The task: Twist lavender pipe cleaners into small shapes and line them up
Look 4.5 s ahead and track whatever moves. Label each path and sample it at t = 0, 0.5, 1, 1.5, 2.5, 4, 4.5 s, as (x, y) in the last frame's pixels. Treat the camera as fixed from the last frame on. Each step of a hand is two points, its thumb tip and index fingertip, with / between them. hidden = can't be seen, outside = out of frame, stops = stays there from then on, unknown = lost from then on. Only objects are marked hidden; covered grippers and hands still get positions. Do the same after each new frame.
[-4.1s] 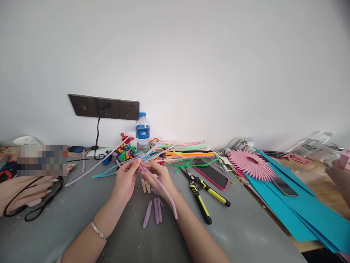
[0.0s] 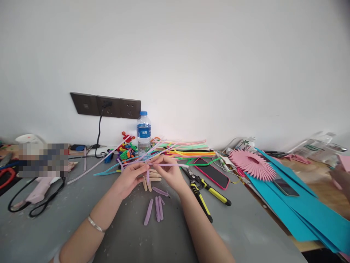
lavender pipe cleaner: (152, 167) (149, 171) (154, 164) (155, 186) (152, 175) (146, 161) (149, 167)
left hand: (150, 166)/(149, 170) (144, 160)/(144, 161) (147, 163)/(145, 166) (157, 189)/(161, 192) (155, 173)/(151, 176) (145, 160)/(143, 157) (149, 168)/(150, 171)
right hand: (153, 165)/(154, 167) (145, 173)/(143, 167) (154, 164)/(154, 165) (153, 186)/(156, 186) (154, 166)/(156, 168) (151, 165)/(149, 164) (153, 164)/(153, 165)

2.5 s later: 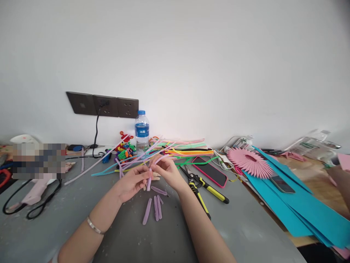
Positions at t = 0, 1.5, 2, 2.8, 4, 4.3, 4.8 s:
lavender pipe cleaner: (150, 175) (144, 161) (147, 167) (149, 182) (149, 177) (151, 185) (148, 177)
left hand: (153, 172)/(149, 175) (143, 159)/(141, 156) (147, 168)/(148, 170) (152, 173)/(153, 180) (151, 167)/(146, 176) (156, 176)/(151, 183) (153, 170)/(152, 175)
right hand: (152, 166)/(154, 167) (149, 164)/(147, 164) (151, 163)/(151, 165) (151, 171)/(151, 174) (154, 166)/(153, 171) (155, 175)/(157, 176) (153, 167)/(154, 168)

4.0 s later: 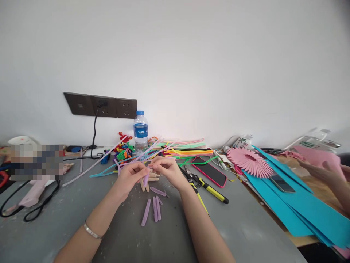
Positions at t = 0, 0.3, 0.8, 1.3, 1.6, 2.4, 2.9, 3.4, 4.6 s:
lavender pipe cleaner: (147, 178) (149, 187) (147, 178) (148, 168) (148, 164) (161, 190) stops
lavender pipe cleaner: hidden hidden hidden hidden hidden (153, 155) (150, 157) (145, 149) (156, 159)
left hand: (150, 168)/(145, 177) (154, 177)/(150, 184) (151, 170)/(150, 176) (149, 169)/(150, 168) (147, 167)/(146, 166) (157, 186)/(158, 187) (136, 164)/(138, 161) (127, 156)/(129, 157) (145, 167)/(150, 163)
right hand: (152, 167)/(152, 172) (153, 176)/(155, 177) (151, 167)/(152, 169) (153, 164)/(153, 168) (155, 161)/(155, 165) (168, 151)/(164, 149) (169, 150)/(165, 149) (163, 153)/(158, 156) (155, 156)/(153, 164)

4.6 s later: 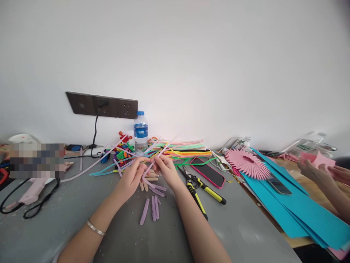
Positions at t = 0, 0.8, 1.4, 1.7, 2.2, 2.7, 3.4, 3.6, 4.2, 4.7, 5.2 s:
lavender pipe cleaner: (156, 159) (166, 151) (165, 152) (165, 154) (163, 155) (160, 155) (157, 162) (157, 159) (156, 163) (158, 174) (158, 163)
left hand: (145, 167)/(150, 162) (147, 171)/(152, 172) (145, 169)/(146, 173) (144, 168)/(145, 171) (146, 168)/(139, 167) (145, 169)/(144, 165) (150, 174)/(149, 178) (151, 175)/(148, 181) (149, 169)/(140, 176) (142, 160)/(138, 164) (144, 162)/(142, 163)
right hand: (155, 156)/(153, 164) (162, 153)/(157, 159) (153, 161)/(150, 161) (149, 170)/(147, 163) (150, 164)/(147, 165) (152, 161)/(149, 162) (149, 172)/(149, 171) (150, 171)/(149, 174) (148, 167)/(148, 168) (143, 167)/(142, 170) (147, 164)/(148, 165)

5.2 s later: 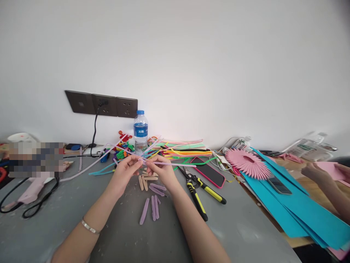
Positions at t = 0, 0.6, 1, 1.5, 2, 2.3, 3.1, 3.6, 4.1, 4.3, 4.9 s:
lavender pipe cleaner: (158, 163) (154, 163) (154, 163) (153, 164) (153, 171) (154, 169) (153, 171) (151, 167) (148, 165) (148, 168) (149, 161)
left hand: (144, 161)/(142, 163) (149, 172)/(148, 174) (149, 173)/(148, 171) (150, 171)/(147, 172) (153, 180)/(151, 187) (152, 185)/(152, 188) (150, 177)/(153, 182) (152, 175)/(146, 180) (143, 161)/(137, 168) (141, 159)/(139, 165) (140, 158)/(138, 160)
right hand: (147, 163)/(148, 165) (149, 166)/(149, 169) (152, 161)/(151, 167) (151, 164)/(151, 167) (151, 176)/(150, 180) (152, 172)/(151, 175) (151, 173)/(151, 176) (150, 169)/(151, 171) (147, 166)/(148, 170) (142, 169)/(143, 172) (146, 162)/(147, 161)

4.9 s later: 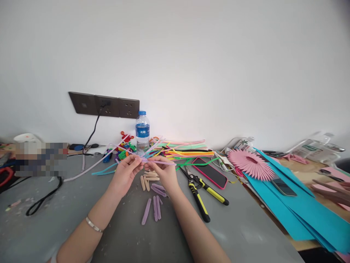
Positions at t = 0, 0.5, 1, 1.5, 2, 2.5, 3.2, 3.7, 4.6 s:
lavender pipe cleaner: (151, 161) (151, 161) (152, 171) (150, 173) (147, 171) (145, 169) (145, 161) (145, 161) (148, 165)
left hand: (142, 159)/(140, 161) (147, 166)/(145, 165) (151, 173)/(150, 178) (154, 173)/(153, 178) (150, 168)/(145, 172) (145, 161)/(142, 163) (143, 160)/(141, 158) (145, 162)/(142, 161) (150, 169)/(150, 168)
right hand: (148, 163)/(149, 162) (153, 160)/(153, 162) (152, 168)/(153, 174) (151, 169)/(151, 173) (153, 163)/(153, 164) (147, 169)/(149, 172) (149, 166)/(149, 166) (153, 160)/(153, 162) (152, 163)/(153, 165)

